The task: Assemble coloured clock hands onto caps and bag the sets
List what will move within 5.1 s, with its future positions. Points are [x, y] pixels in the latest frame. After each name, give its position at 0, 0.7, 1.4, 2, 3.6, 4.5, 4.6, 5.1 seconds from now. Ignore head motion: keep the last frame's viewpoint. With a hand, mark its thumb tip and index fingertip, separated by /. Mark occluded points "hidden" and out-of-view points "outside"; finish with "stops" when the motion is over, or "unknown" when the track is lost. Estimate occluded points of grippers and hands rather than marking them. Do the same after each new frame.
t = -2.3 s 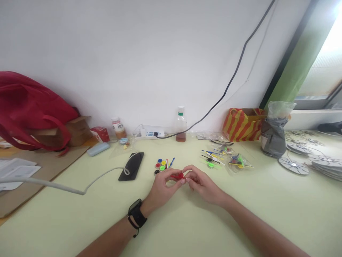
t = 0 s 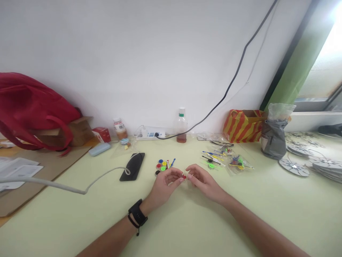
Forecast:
red clock hand with cap: [184, 177] [196, 163] [197, 174] [195, 175] stops
blue clock hand with cap: [211, 153] [211, 153] [211, 153] [200, 160] [198, 167] stops
black clock hand with cap: [210, 161] hidden hidden [200, 165] [195, 172] stops
green clock hand with cap: [211, 166] hidden hidden [209, 171] [210, 179] stops
clear plastic bag: hidden hidden hidden hidden [207, 138] [184, 127] [182, 131] [180, 135]
left hand: [185, 180]/[183, 176] [181, 177]/[179, 166] [180, 178]/[181, 172] [182, 183]/[185, 180] [185, 155]/[186, 154] [187, 144]/[187, 139] [184, 142]/[184, 138] [179, 142]/[177, 140]
right hand: [188, 175]/[187, 175] [198, 166]/[194, 166] [199, 170]/[199, 169] [203, 170]/[197, 163] [206, 145]/[207, 141] [193, 133]/[194, 134] [190, 137]/[192, 141] [185, 148]/[187, 149]

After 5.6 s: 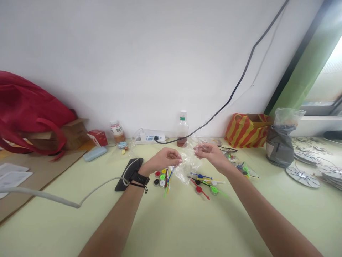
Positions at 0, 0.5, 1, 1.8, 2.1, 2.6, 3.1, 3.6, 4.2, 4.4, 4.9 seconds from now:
clear plastic bag: [186, 163] [185, 170] [187, 158] [188, 145] [185, 148] [188, 152] [188, 155] [187, 162] [189, 155] [190, 157] [187, 157]
left hand: [184, 161]/[182, 161] [183, 158]/[181, 161] [179, 145]/[179, 147] [176, 146]/[176, 149] [174, 139]/[176, 147] [176, 144]/[181, 144] [178, 144]/[187, 146] [173, 141]/[193, 157] [185, 148]/[182, 132] [201, 177]/[204, 145] [187, 167]/[191, 145]
right hand: [194, 152]/[195, 150] [192, 157]/[192, 157] [194, 158]/[192, 156] [202, 146]/[199, 146] [199, 144]/[205, 147] [196, 146]/[198, 148] [201, 145]/[187, 151] [208, 148]/[180, 160] [207, 140]/[187, 147] [204, 140]/[185, 152] [200, 149]/[195, 155]

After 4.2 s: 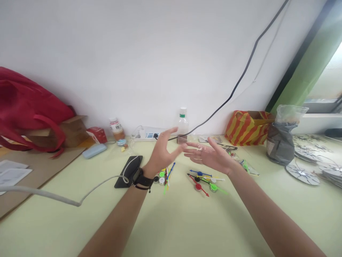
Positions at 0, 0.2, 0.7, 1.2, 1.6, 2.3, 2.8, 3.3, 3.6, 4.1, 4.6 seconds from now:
blue clock hand with cap: [200, 173] [200, 173] [200, 173] [199, 173] [204, 145] [193, 153] [191, 155] [190, 159] [189, 159] [171, 171] [168, 173]
black clock hand with cap: [198, 179] [198, 179] [198, 179] [198, 179] [198, 179] [198, 179] [198, 179] [198, 179] [198, 179] [198, 179] [196, 171]
clear plastic bag: [188, 152] [189, 154] [187, 154] [181, 149] [180, 150] [182, 159] [182, 160] [181, 162] stops
left hand: [185, 145]/[181, 129] [201, 174]/[204, 142] [187, 165]/[191, 142] [182, 161]/[179, 139] [183, 162]/[178, 142] [190, 173]/[196, 155] [190, 171]/[195, 157] [190, 172]/[194, 157] [190, 172]/[195, 157] [187, 169]/[191, 156] [185, 167]/[189, 155]
right hand: [207, 137]/[186, 144] [204, 137]/[185, 149] [200, 146]/[194, 152] [205, 176]/[205, 177] [207, 146]/[208, 151] [196, 150]/[197, 148] [195, 149]/[196, 148] [195, 150]/[195, 151] [194, 152]/[194, 151] [200, 160]/[203, 164] [202, 177]/[204, 178]

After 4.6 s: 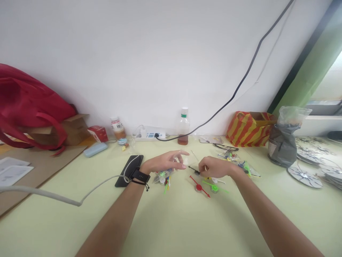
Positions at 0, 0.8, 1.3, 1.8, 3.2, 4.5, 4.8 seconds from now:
blue clock hand with cap: [169, 173] [168, 172] [170, 174] [171, 172] [171, 176] [191, 157] [189, 161]
black clock hand with cap: [197, 172] [204, 148] [193, 157] [202, 154] [188, 160] [183, 154] [183, 157]
clear plastic bag: [181, 163] [181, 163] [182, 165] [182, 164] [182, 165] [189, 143] [191, 147]
left hand: [186, 168]/[190, 156] [185, 168]/[191, 156] [191, 172]/[197, 159] [188, 170]/[195, 157] [190, 174]/[200, 158] [197, 161]/[194, 152] [196, 167]/[194, 158]
right hand: [203, 177]/[205, 178] [206, 151]/[206, 155] [200, 154]/[199, 156] [207, 150]/[209, 151] [193, 151]/[195, 156] [206, 138]/[201, 145] [203, 145]/[203, 132]

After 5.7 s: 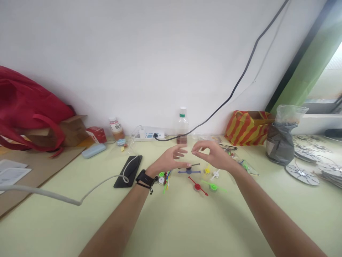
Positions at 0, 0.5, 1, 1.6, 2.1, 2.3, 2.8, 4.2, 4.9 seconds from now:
red clock hand with cap: [197, 186] [197, 186] [197, 186] [197, 186] [197, 186] [197, 186] [197, 186] [199, 136] [197, 148]
blue clock hand with cap: [189, 171] [186, 162] [187, 164] [189, 162] [190, 167] [196, 168] [184, 155] [181, 164] [185, 168]
black clock hand with cap: [189, 167] [187, 158] [188, 160] [187, 156] [188, 165] [195, 166] [181, 154] [180, 162] [183, 166]
clear plastic bag: [189, 158] [190, 150] [191, 152] [193, 149] [191, 156] [192, 158] [181, 145] [181, 152] [186, 156]
left hand: [191, 167]/[190, 147] [190, 168]/[191, 161] [191, 169]/[192, 163] [193, 167]/[194, 161] [191, 170]/[193, 162] [194, 175]/[196, 162] [186, 159]/[188, 154] [185, 170]/[186, 160] [187, 174]/[190, 164]
right hand: [194, 153]/[194, 156] [198, 145]/[198, 150] [199, 165]/[197, 160] [197, 156]/[195, 158] [201, 149]/[200, 152] [200, 149]/[199, 151] [206, 152]/[201, 153] [209, 137]/[204, 138] [204, 142]/[202, 142]

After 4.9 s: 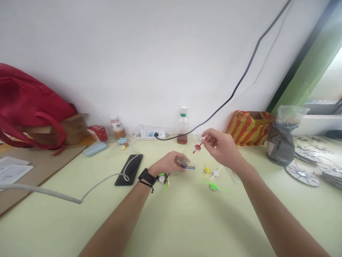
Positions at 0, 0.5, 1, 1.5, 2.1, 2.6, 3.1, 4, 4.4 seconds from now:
red clock hand with cap: [198, 147] [197, 154] [192, 164] [194, 163] [195, 152] [192, 162] [187, 157] [190, 162] [191, 164]
blue clock hand with cap: [185, 167] [186, 167] [186, 166] [190, 171] [186, 160] [190, 165] [187, 162] [191, 168] [193, 168]
black clock hand with cap: [184, 165] [184, 164] [184, 164] [188, 168] [185, 158] [189, 163] [189, 164] [189, 166] [191, 167]
yellow clock hand with cap: [207, 170] [207, 170] [207, 170] [207, 170] [207, 170] [207, 170] [207, 170] [205, 136] [192, 149]
clear plastic bag: [186, 156] [188, 156] [187, 156] [190, 160] [187, 147] [190, 153] [185, 149] [190, 157] [191, 158]
left hand: [187, 173]/[190, 164] [188, 172]/[191, 163] [189, 172]/[193, 164] [191, 173]/[195, 156] [191, 169]/[194, 153] [195, 170]/[196, 162] [190, 162]/[190, 159] [195, 172]/[194, 166] [196, 173]/[196, 165]
right hand: [205, 142]/[203, 141] [202, 146]/[197, 148] [200, 144]/[199, 150] [199, 152]/[197, 156] [203, 143]/[200, 145] [198, 145]/[195, 144] [214, 172]/[206, 170] [214, 131]/[211, 127] [202, 142]/[199, 143]

